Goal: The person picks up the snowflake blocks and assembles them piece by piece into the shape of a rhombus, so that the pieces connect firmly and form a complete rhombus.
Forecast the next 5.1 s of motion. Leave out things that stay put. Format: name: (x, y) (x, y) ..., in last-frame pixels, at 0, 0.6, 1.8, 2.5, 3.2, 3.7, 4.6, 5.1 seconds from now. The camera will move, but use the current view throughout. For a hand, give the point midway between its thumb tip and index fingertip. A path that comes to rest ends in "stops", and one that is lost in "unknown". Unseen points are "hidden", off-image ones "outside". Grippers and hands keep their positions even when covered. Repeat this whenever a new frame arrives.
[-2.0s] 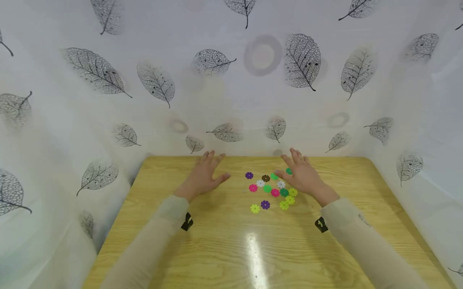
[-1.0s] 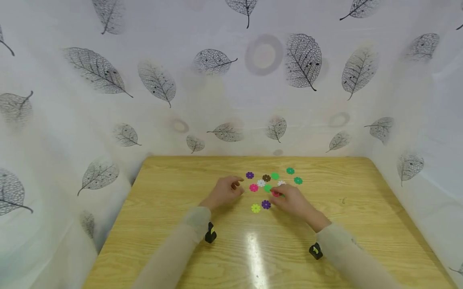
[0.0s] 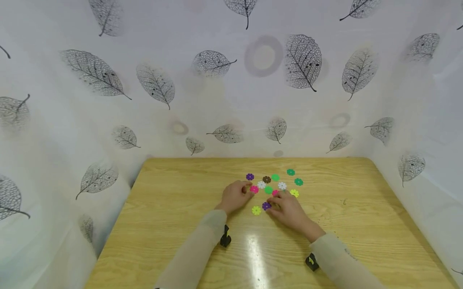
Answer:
pink snowflake block: (255, 189) (255, 190) (250, 191) (240, 186) (243, 183) (246, 183) stops
purple snowflake block: (266, 206) (266, 206) (268, 202) (268, 191) (258, 184) (254, 182) stops
left hand: (253, 189) (255, 190) (251, 191) (238, 185) (242, 182) (244, 181) (245, 179) (248, 182)
right hand: (267, 207) (266, 207) (268, 202) (269, 192) (259, 184) (256, 183) stops

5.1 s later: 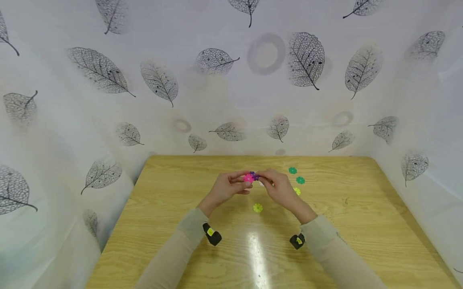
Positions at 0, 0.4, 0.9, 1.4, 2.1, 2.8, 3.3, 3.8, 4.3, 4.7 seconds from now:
pink snowflake block: (249, 178) (249, 179) (249, 180) (249, 180) (245, 181) (237, 177) stops
purple snowflake block: (255, 177) (256, 178) (256, 178) (256, 178) (253, 179) (245, 177) stops
yellow snowflake block: (258, 208) (258, 208) (258, 208) (258, 208) (258, 208) (258, 208) (257, 207) (257, 206) (258, 202) (259, 191)
right hand: (257, 178) (258, 179) (258, 179) (258, 178) (256, 180) (257, 202) (256, 207) (257, 208) (257, 203) (260, 191)

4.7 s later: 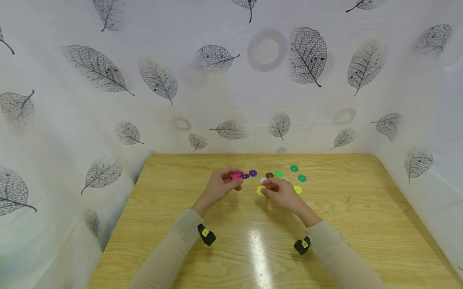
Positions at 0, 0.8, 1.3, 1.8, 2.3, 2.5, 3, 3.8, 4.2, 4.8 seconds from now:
yellow snowflake block: (260, 190) (259, 179) (257, 177) (254, 175) (256, 177) (256, 176) (254, 176) (251, 178) stops
left hand: (243, 178) (244, 178) (245, 179) (245, 178) (247, 179) (247, 178) (247, 178) (251, 178) stops
right hand: (261, 190) (261, 176) (259, 175) (256, 174) (259, 177) (258, 176) (257, 176) (254, 177) (253, 179) (260, 177)

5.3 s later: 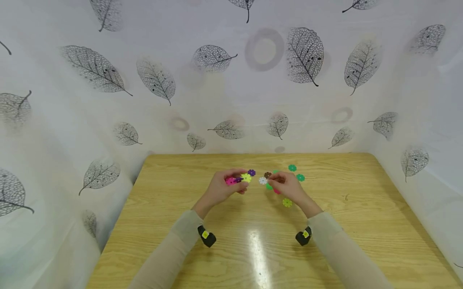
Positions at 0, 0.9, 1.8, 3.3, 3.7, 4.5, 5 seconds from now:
pink snowflake block: (278, 191) (278, 189) (278, 189) (262, 178) (259, 177) stops
right hand: (269, 181) (278, 189) (277, 191) (262, 178) (261, 177) (258, 179) (257, 180)

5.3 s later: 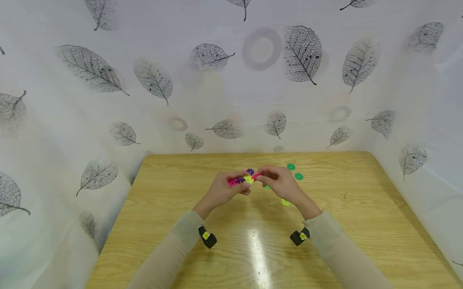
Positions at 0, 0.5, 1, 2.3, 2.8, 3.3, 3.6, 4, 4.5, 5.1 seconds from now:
purple snowflake block: (240, 180) (239, 182) (238, 181) (235, 182) (236, 183) (234, 182) (231, 180) stops
yellow snowflake block: (249, 179) (248, 181) (247, 179) (243, 180) (244, 182) (241, 180) (238, 177) stops
pink snowflake block: (255, 177) (254, 178) (253, 175) (251, 178) (250, 179) (248, 176) (245, 174) stops
left hand: (250, 182) (250, 182) (248, 180) (250, 181) (251, 181) (248, 177) (245, 174) stops
right hand: (256, 178) (255, 178) (252, 176) (252, 178) (252, 178) (255, 175) (262, 176) (267, 181) stops

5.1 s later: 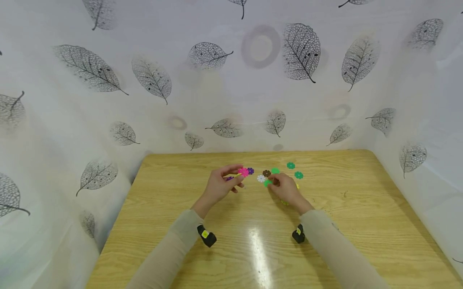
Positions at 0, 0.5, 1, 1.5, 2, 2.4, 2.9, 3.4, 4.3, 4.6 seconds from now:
light green snowflake block: (268, 183) (268, 183) (266, 184) (261, 176) (257, 174) (255, 173) stops
right hand: (268, 183) (269, 184) (268, 182) (263, 177) (259, 175) (256, 174) stops

